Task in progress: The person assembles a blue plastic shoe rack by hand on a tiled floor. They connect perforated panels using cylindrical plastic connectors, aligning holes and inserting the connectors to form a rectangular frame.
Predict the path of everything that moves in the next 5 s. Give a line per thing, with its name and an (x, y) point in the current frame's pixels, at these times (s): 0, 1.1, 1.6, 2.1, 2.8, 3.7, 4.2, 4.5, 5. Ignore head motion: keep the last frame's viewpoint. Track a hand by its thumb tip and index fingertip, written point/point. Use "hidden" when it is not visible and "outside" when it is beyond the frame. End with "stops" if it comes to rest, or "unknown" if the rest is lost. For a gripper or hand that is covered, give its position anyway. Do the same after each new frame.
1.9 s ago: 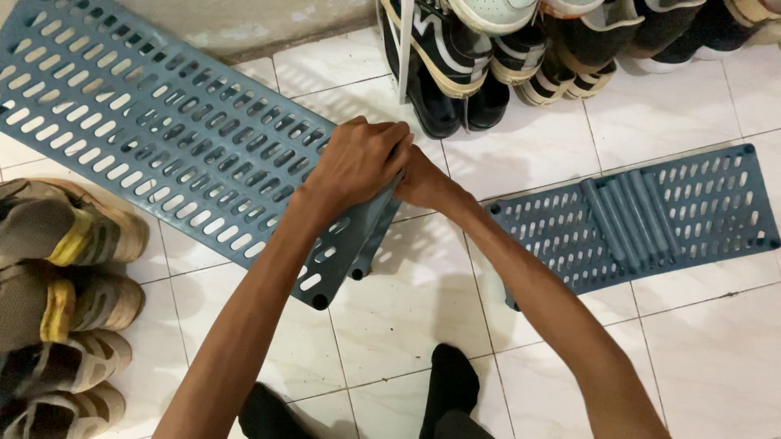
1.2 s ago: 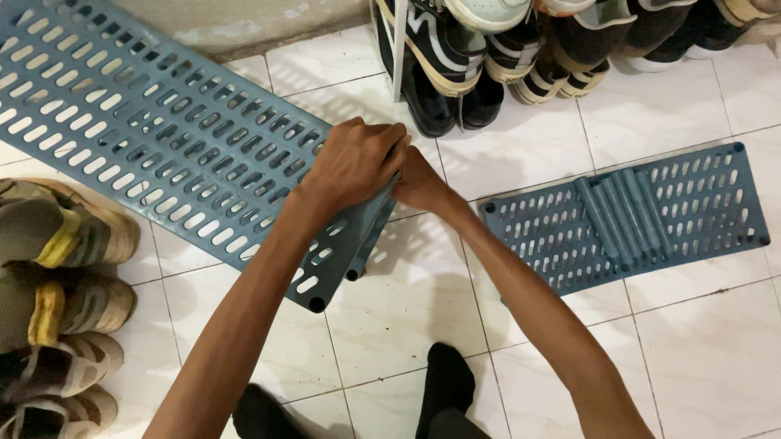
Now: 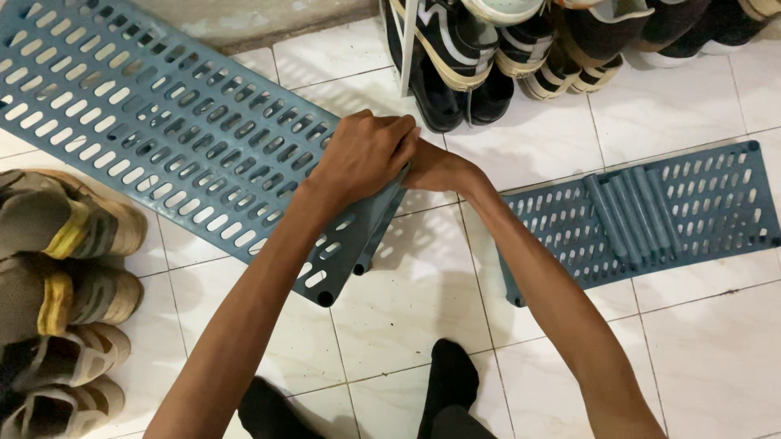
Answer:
blue perforated shelf panel: (185, 130) (183, 132) (184, 132) (182, 130) (185, 137) (196, 148) (191, 148) (197, 151) (214, 165)
blue cylindrical connector tube: hidden hidden hidden hidden (420, 142) (416, 148) (412, 160) (427, 137) (507, 150)
left hand: (415, 135)/(402, 138) (421, 136)/(405, 143) (422, 140)/(409, 144) (418, 139)/(407, 143) (420, 156)/(407, 149) (402, 196)/(400, 172) (398, 204)/(393, 173) (402, 203)/(398, 172) (447, 191)/(445, 170)
right hand: (401, 181)/(394, 165) (383, 171)/(385, 161) (377, 165)/(381, 162) (378, 168)/(380, 156) (394, 148)/(393, 137) (387, 143)/(395, 141) (396, 168)/(401, 163) (405, 152)/(421, 147) (504, 162)/(512, 160)

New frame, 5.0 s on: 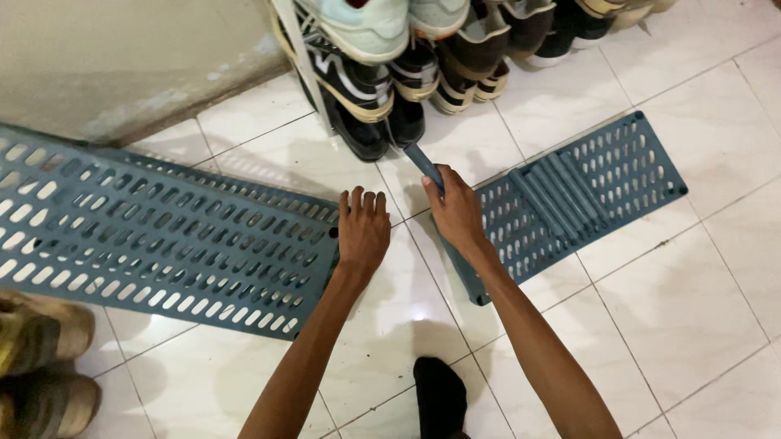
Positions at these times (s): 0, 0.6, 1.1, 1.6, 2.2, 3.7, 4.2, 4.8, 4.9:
blue perforated shelf panel: (140, 244) (140, 244) (140, 244) (140, 244) (169, 241) (305, 244) (338, 259) (301, 277) (290, 282)
blue perforated shelf panel with feet: (195, 238) (195, 238) (195, 238) (195, 238) (195, 238) (312, 236) (323, 257) (286, 274) (286, 274)
blue cylindrical connector tube: (426, 168) (504, 202) (527, 199) stops
left hand: (385, 216)/(379, 197) (477, 236)/(485, 206) (463, 208)/(467, 183) (315, 189)/(310, 177) (186, 219)/(175, 202) (95, 217)/(85, 220) (107, 261)/(121, 270) (106, 292)/(90, 262) (106, 293)/(87, 266)
right hand: (425, 179)/(433, 175) (513, 216)/(522, 201) (500, 199)/(507, 189) (342, 208)/(345, 207) (289, 225)/(268, 197) (156, 221)/(141, 171) (100, 248)/(107, 224) (58, 277)/(79, 271) (47, 281)/(66, 273)

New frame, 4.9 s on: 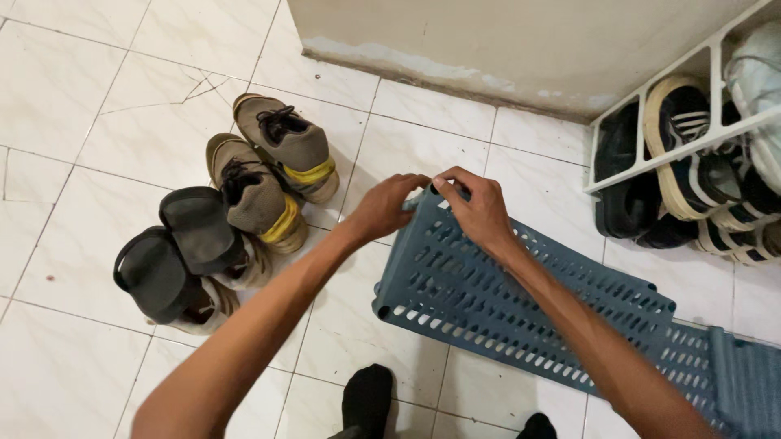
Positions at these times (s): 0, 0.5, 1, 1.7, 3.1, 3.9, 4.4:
blue perforated shelf panel: (525, 299) (512, 293) (513, 295) (507, 301) (515, 301) stops
left hand: (419, 208)/(429, 183) (441, 195)/(430, 209) (443, 206)/(423, 214) (439, 203)/(424, 212) (442, 209)/(437, 215) (444, 219)/(431, 213) (442, 210)/(435, 218)
right hand: (438, 183)/(437, 183) (425, 183)/(440, 197) (429, 178)/(440, 198) (423, 194)/(437, 210) (431, 192)/(443, 213) stops

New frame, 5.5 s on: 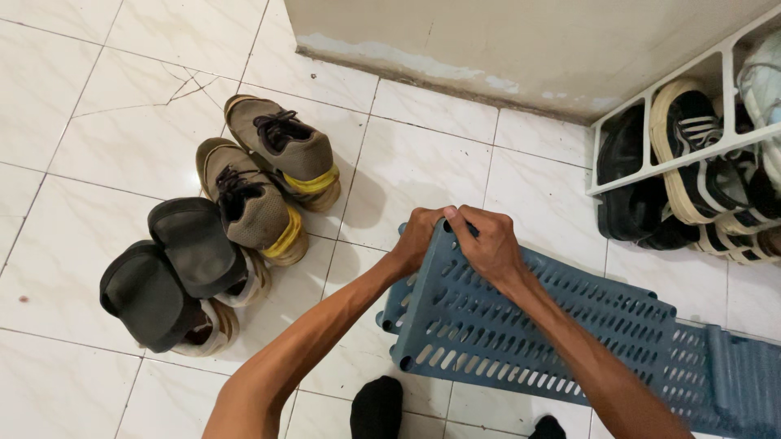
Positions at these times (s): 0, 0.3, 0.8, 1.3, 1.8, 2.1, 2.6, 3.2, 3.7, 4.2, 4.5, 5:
blue perforated shelf panel: (535, 324) (539, 326) (529, 320) (529, 320) (526, 322) (529, 322) (527, 325) (517, 326) stops
blue cylindrical connector tube: hidden hidden hidden hidden hidden (427, 217) (422, 208) (417, 216) (417, 216) (419, 221) (422, 219) (447, 212)
left hand: (460, 229)/(449, 236) (458, 238)/(446, 236) (455, 223)/(441, 227) (450, 224)/(447, 223) (450, 223)/(439, 232) (450, 211)/(430, 222) (432, 223)/(430, 202) (403, 229)/(411, 215) (405, 229)/(407, 218) (412, 236)/(411, 223) (415, 242)/(416, 222) (413, 237)/(415, 218)
right hand: (448, 211)/(464, 238) (449, 212)/(462, 235) (443, 212)/(452, 234) (440, 208)/(452, 231) (436, 209)/(453, 234) (450, 204)/(460, 223) (419, 239)/(421, 235) (417, 255)/(415, 249) (417, 234)/(420, 207) (410, 229)/(412, 214) (411, 223)/(418, 212) (431, 219)/(441, 210)

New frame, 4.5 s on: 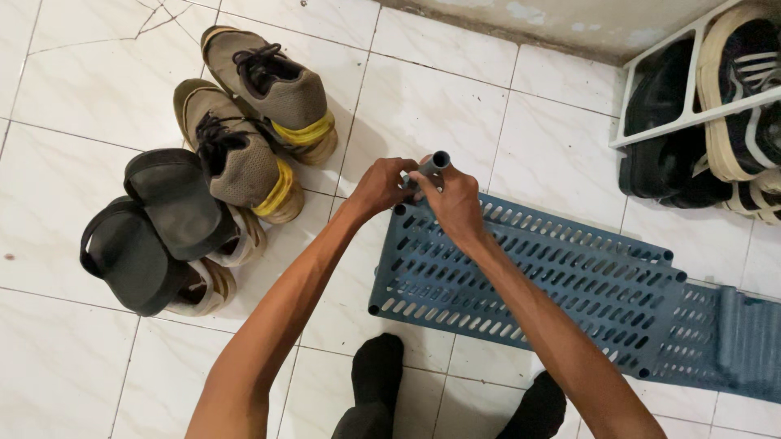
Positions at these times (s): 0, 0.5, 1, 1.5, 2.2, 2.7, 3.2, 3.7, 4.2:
blue perforated shelf panel: (522, 283) (522, 283) (522, 283) (522, 283) (522, 283) (522, 280) (492, 274) (486, 239) (483, 213)
blue cylindrical connector tube: (426, 171) (453, 163) (595, 193) (704, 288) (686, 311) (700, 324) stops
left hand: (418, 196)/(419, 175) (416, 191)/(418, 169) (517, 190)/(522, 179) (646, 274)/(665, 258) (671, 304)/(690, 284) (655, 269)/(665, 243) (544, 219)/(544, 209) (539, 183)/(539, 175) (549, 207)/(557, 159)
right hand: (414, 176)/(421, 164) (436, 171)/(447, 161) (588, 216)/(623, 195) (717, 307)/(743, 305) (704, 329)/(723, 325) (690, 285)/(703, 278) (631, 255)/(640, 246) (619, 215)/(620, 213) (606, 189)/(610, 192)

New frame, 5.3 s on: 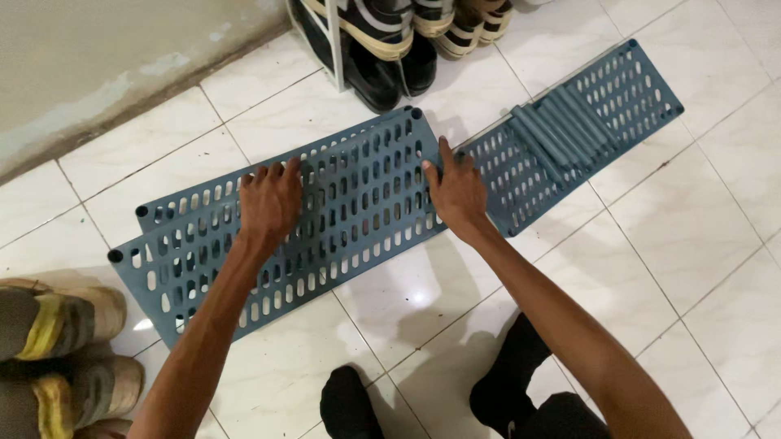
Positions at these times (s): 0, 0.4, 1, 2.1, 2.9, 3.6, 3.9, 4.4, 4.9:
blue perforated shelf panel: (287, 229) (327, 197) (451, 182) (563, 133) (566, 124) (590, 128) stops
left hand: (295, 177)/(293, 161) (360, 147)/(356, 143) (468, 124)/(460, 120) (552, 86)/(545, 84) (547, 79)/(537, 82) (529, 97)/(526, 87) (470, 123)/(466, 111) (328, 209)/(328, 186) (330, 251)/(317, 218)
right hand: (424, 164)/(442, 137) (492, 132)/(515, 108) (578, 137)/(612, 117) (595, 114)/(614, 90) (583, 107)/(602, 87) (559, 105)/(572, 87) (502, 122)/(509, 100) (421, 180)/(416, 154) (401, 233)/(394, 182)

